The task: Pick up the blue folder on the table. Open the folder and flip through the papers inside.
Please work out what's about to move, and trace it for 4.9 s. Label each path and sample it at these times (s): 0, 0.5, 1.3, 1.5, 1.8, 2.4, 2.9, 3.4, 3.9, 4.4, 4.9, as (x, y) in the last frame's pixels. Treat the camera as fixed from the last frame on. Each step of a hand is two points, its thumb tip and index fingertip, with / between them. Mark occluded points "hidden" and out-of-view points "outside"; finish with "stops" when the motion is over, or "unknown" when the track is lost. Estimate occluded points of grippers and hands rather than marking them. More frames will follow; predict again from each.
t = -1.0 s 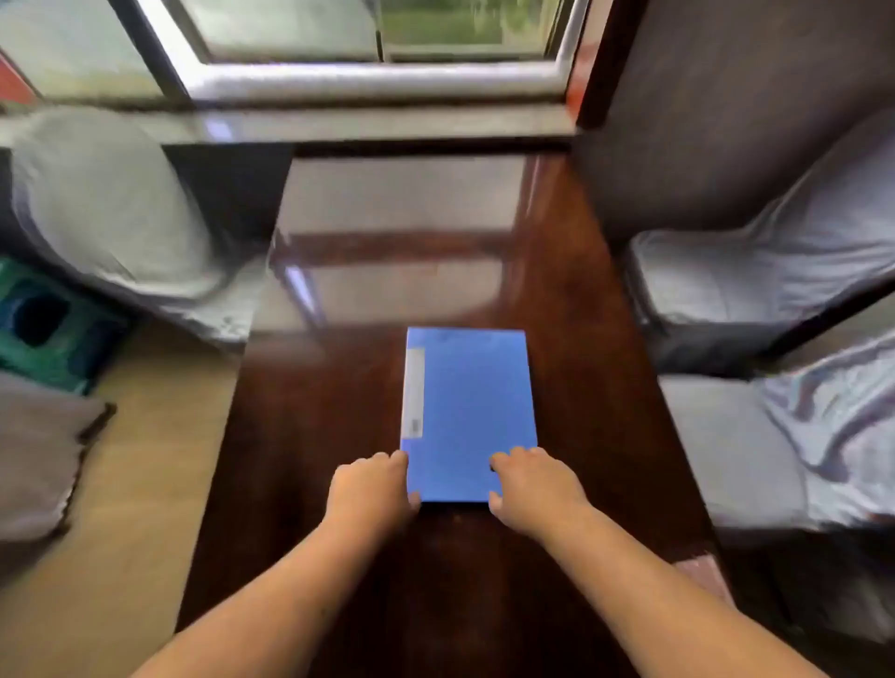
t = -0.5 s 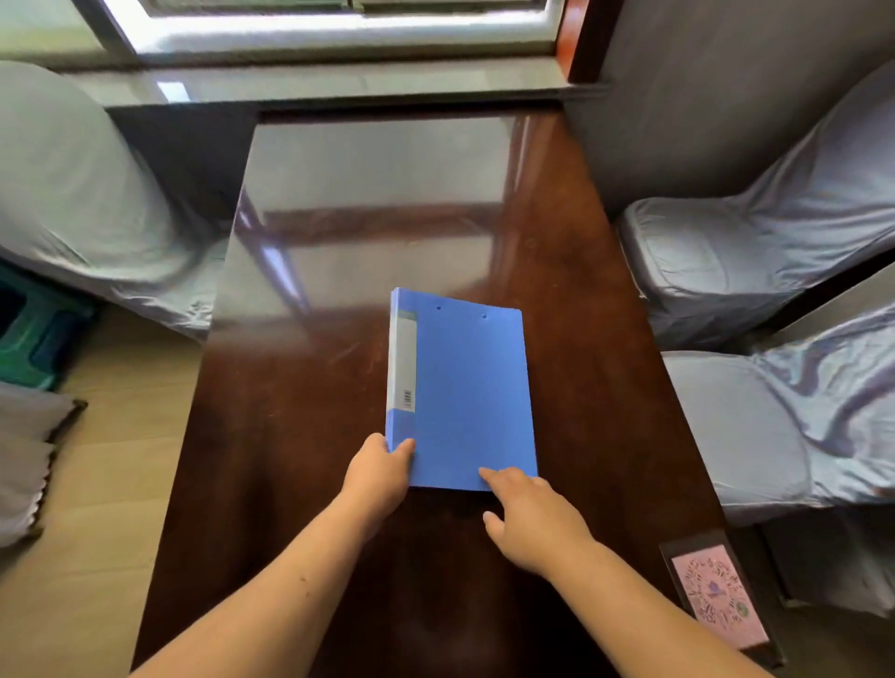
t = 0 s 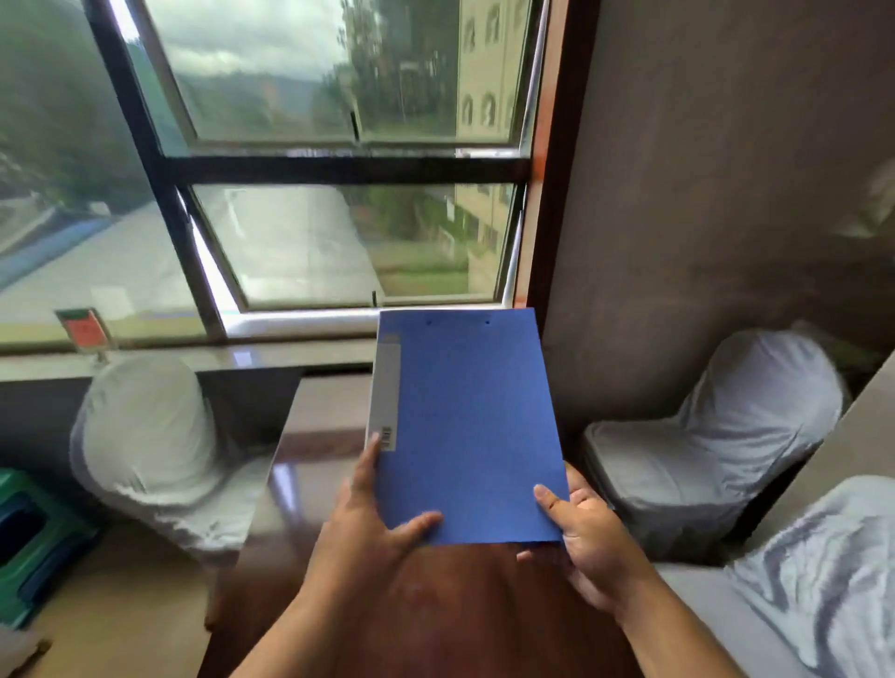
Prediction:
blue folder: (466, 426) (471, 416) (376, 374) (383, 374) (331, 388) (397, 364) (395, 368) (349, 362) (404, 346) (383, 347) (350, 343)
clipped paper menu pages: hidden hidden (492, 387) (490, 383) (438, 387) (423, 361) (420, 366) (369, 358) (423, 342) (406, 341) (372, 336)
left hand: (437, 521)/(375, 437) (452, 551)/(376, 418) (318, 452)/(355, 520) (353, 473)/(323, 525) (475, 491)/(433, 433) (250, 396)/(303, 426) (292, 446)/(247, 469) (491, 466)/(466, 440) (261, 393)/(296, 425) (302, 432)/(272, 449) (464, 433)/(443, 440)
right hand: (536, 493)/(527, 466) (555, 462)/(526, 450) (566, 457)/(551, 440) (562, 460)/(545, 439) (517, 461)/(495, 442) (585, 451)/(559, 430) (593, 443)/(562, 421) (546, 440)/(518, 423) (593, 423)/(569, 404) (580, 421)/(555, 402) (549, 421)/(523, 407)

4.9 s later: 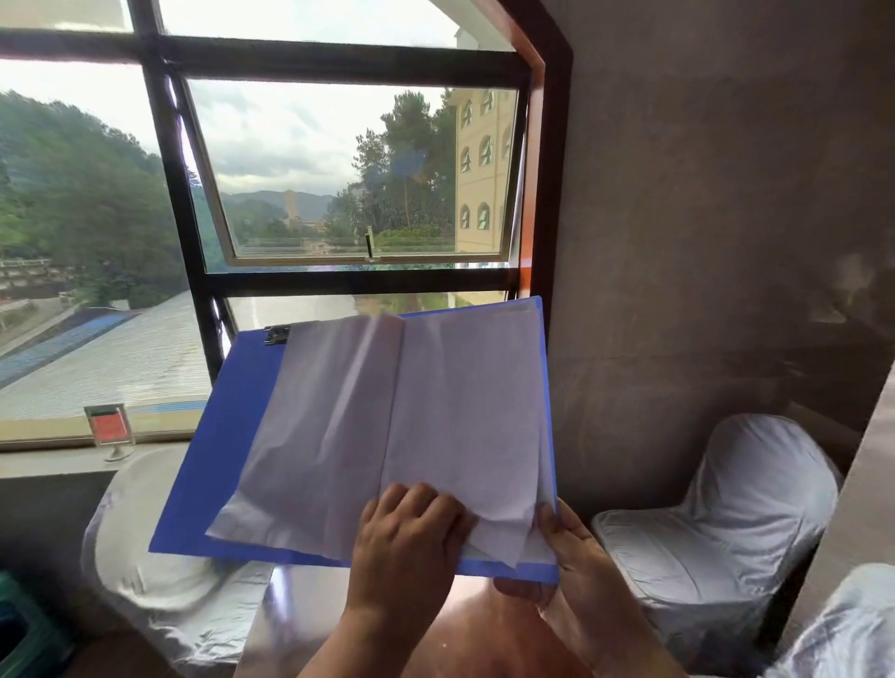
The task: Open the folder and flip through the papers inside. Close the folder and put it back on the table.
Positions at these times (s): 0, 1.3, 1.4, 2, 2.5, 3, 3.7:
blue folder: (371, 442) (418, 426) (457, 424) (448, 426) (466, 551) outside outside
clipped paper menu pages: (392, 438) (439, 428) hidden hidden hidden hidden hidden
left hand: (465, 518)/(448, 525) (363, 505)/(358, 476) (438, 559)/(405, 469) (387, 499)/(361, 485) (417, 612)/(389, 597) outside outside
right hand: (535, 507)/(514, 495) (548, 494)/(528, 479) (532, 495)/(515, 479) (526, 501)/(517, 471) (536, 627)/(524, 605) outside outside

